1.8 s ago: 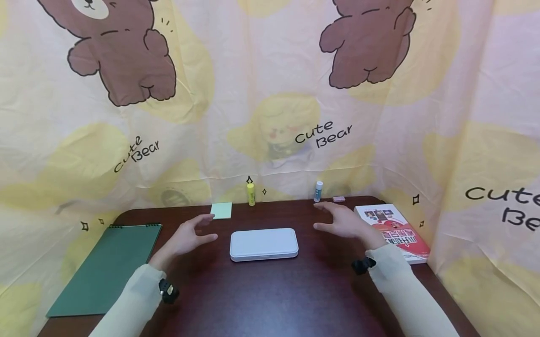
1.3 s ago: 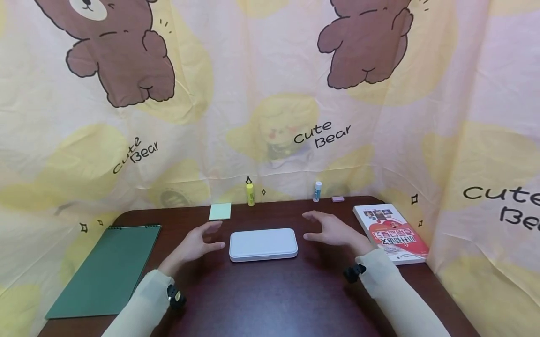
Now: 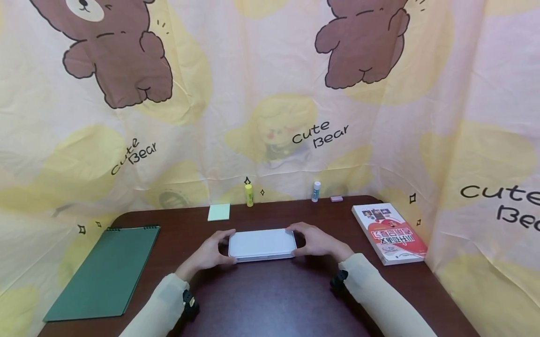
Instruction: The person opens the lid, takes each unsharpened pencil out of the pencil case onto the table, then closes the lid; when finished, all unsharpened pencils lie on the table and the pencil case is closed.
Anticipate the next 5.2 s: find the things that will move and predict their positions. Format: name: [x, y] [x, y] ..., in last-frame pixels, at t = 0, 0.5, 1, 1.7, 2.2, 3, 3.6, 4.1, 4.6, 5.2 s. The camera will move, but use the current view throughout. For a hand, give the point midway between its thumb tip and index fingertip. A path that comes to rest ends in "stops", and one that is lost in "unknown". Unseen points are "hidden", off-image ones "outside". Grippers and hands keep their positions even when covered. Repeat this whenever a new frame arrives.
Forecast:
white hinged pencil case: [262, 244] [262, 244] [263, 243] [264, 243] [263, 242] [264, 243] [263, 238] [263, 237] stops
right hand: [293, 242] [292, 241] [292, 241] [291, 240] [292, 237] [293, 227] [294, 219] [295, 217] [297, 216] [300, 224]

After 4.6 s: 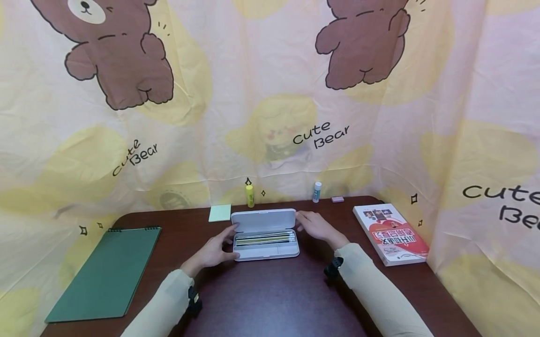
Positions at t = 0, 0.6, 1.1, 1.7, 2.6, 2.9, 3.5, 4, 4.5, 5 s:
yellow unsharpened pencil: [262, 241] [262, 241] [262, 241] [262, 241] [264, 242] [264, 241] [270, 236] [289, 226] [308, 221] [321, 227]
right hand: [298, 217] [301, 225] [293, 235] [292, 240] [292, 242] [292, 242] [297, 236] [316, 227] [335, 222] [348, 226]

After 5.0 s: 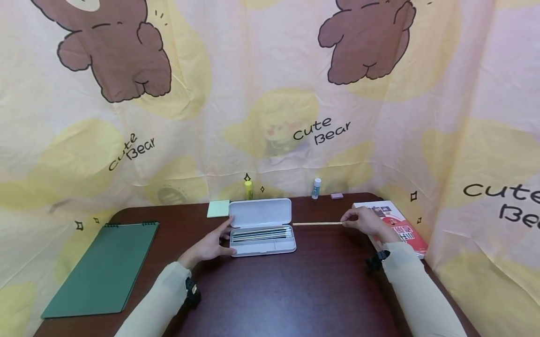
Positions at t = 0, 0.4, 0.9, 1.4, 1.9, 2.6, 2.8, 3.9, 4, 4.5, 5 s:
right hand: [347, 223] [346, 226] [345, 227] [333, 223] [315, 225] [291, 234] [289, 236] stops

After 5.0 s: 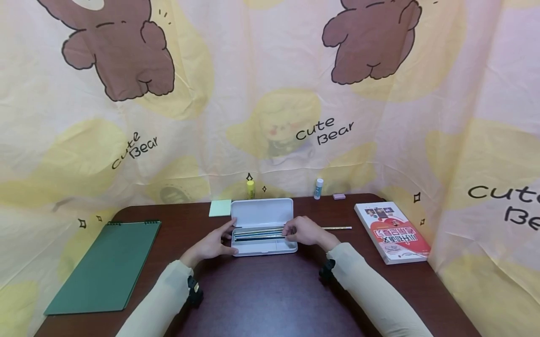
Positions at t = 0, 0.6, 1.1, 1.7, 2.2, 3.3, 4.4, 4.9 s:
dark unsharpened pencil: [262, 236] [271, 233] [289, 228] [312, 224] [322, 227] [324, 233] stops
right hand: [290, 239] [298, 232] [315, 227] [338, 227] [348, 228] [347, 233] [320, 228] [303, 231]

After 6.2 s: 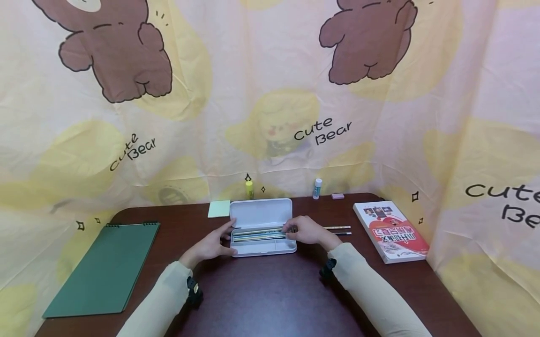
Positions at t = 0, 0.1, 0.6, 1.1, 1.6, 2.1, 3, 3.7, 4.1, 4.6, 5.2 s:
dark green unsharpened pencil: hidden hidden hidden hidden hidden hidden [262, 236] [264, 236] [274, 236] [294, 230] [320, 231]
right hand: [288, 235] [289, 235] [288, 238] [290, 241] [289, 241] [289, 241] [290, 240] [292, 236] [300, 233] [319, 229] [345, 230]

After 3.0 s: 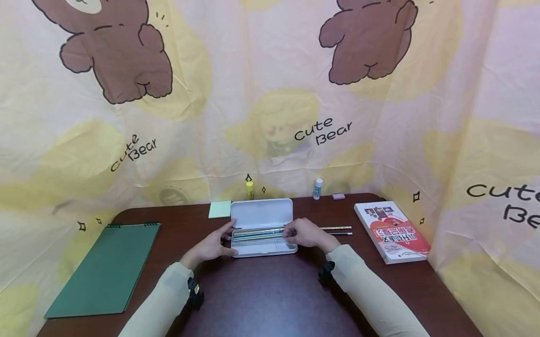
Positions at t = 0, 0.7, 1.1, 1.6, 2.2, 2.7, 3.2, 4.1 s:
dark green unsharpened pencil: [262, 237] [264, 237] [274, 237] [295, 231] [320, 231] [326, 235] stops
right hand: [290, 240] [293, 236] [301, 233] [320, 229] [346, 230] [353, 234] [350, 236] [334, 227]

